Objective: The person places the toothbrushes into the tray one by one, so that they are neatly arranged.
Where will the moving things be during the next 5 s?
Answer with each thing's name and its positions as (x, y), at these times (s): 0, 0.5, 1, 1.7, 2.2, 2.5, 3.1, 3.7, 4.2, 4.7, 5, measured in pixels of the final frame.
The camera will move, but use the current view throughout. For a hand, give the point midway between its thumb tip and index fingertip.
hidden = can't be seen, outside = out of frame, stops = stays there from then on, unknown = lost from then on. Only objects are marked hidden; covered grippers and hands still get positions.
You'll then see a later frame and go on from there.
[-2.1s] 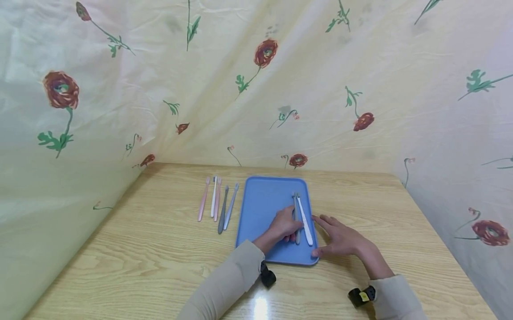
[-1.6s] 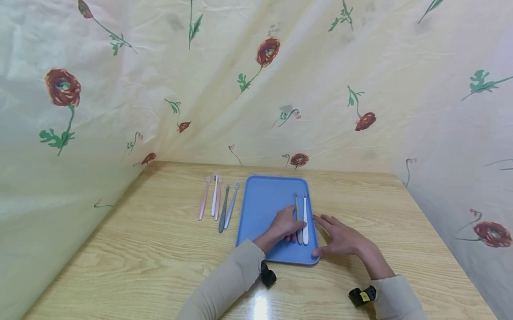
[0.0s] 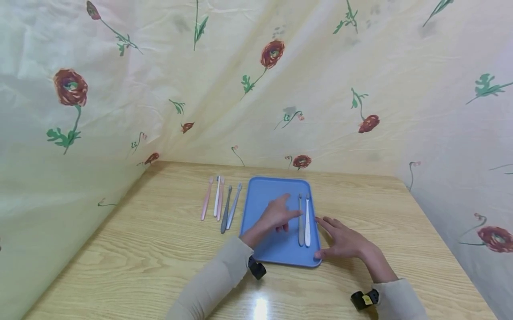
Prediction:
left hand: (303, 203) (282, 193) (261, 191) (226, 188) (210, 191) (206, 193) (209, 196) (214, 197) stops

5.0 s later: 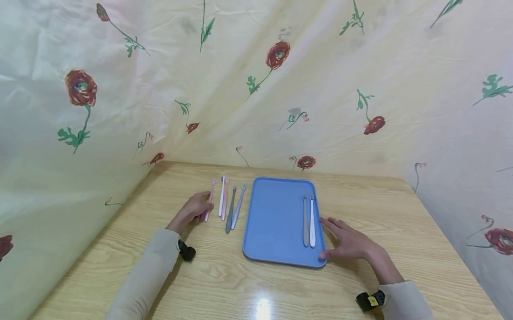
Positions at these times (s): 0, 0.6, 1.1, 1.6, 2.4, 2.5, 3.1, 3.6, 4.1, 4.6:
pink toothbrush: (210, 200) (209, 200) (209, 200) (209, 200) (206, 199) (207, 199) (204, 197) (211, 193) (221, 189) (236, 186)
left hand: (219, 199) (219, 199) (218, 198) (219, 202) (216, 200) (216, 200) (215, 198) (221, 193) (231, 189) (246, 188)

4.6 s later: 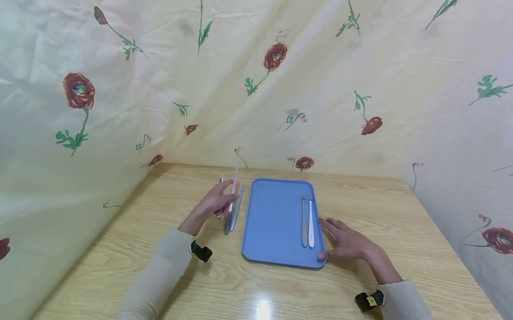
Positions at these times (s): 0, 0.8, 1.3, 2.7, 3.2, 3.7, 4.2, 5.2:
pink toothbrush: (233, 188) (254, 193) (265, 196) (288, 213) (292, 216) stops
left hand: (245, 189) (265, 193) (276, 198) (298, 215) (303, 218) (307, 220) stops

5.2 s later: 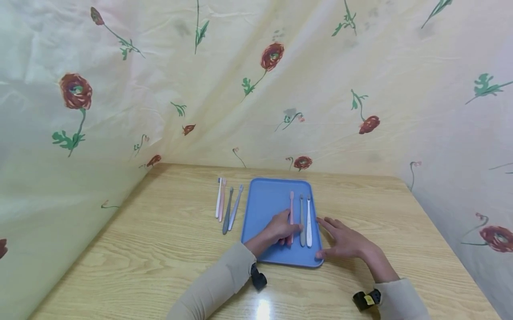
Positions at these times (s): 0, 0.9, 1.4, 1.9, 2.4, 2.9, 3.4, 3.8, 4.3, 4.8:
left hand: (305, 220) (276, 201) (262, 196) (242, 193) (227, 190) (222, 194) (225, 197) (224, 198) stops

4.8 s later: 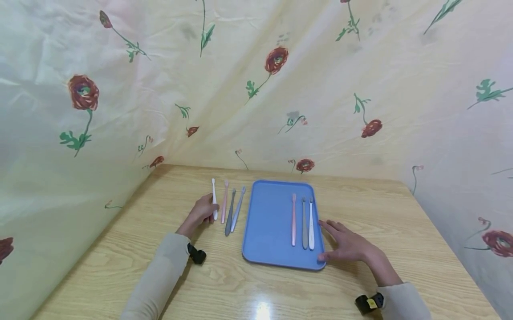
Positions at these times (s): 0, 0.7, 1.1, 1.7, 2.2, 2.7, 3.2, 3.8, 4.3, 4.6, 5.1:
white toothbrush with dark bristles: (215, 199) (213, 199) (213, 197) (215, 195) (220, 193) (227, 193) (237, 195) (249, 199) (263, 203) (283, 219) (283, 219)
left hand: (225, 203) (224, 205) (223, 205) (224, 196) (230, 194) (237, 193) (246, 195) (258, 198) (270, 203) (273, 209) (276, 213)

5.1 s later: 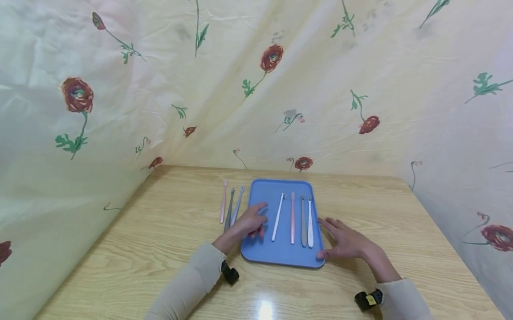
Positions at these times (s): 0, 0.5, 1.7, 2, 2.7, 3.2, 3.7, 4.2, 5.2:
left hand: (275, 211) (278, 215) (272, 207) (250, 195) (230, 193) (229, 197) (230, 201) stops

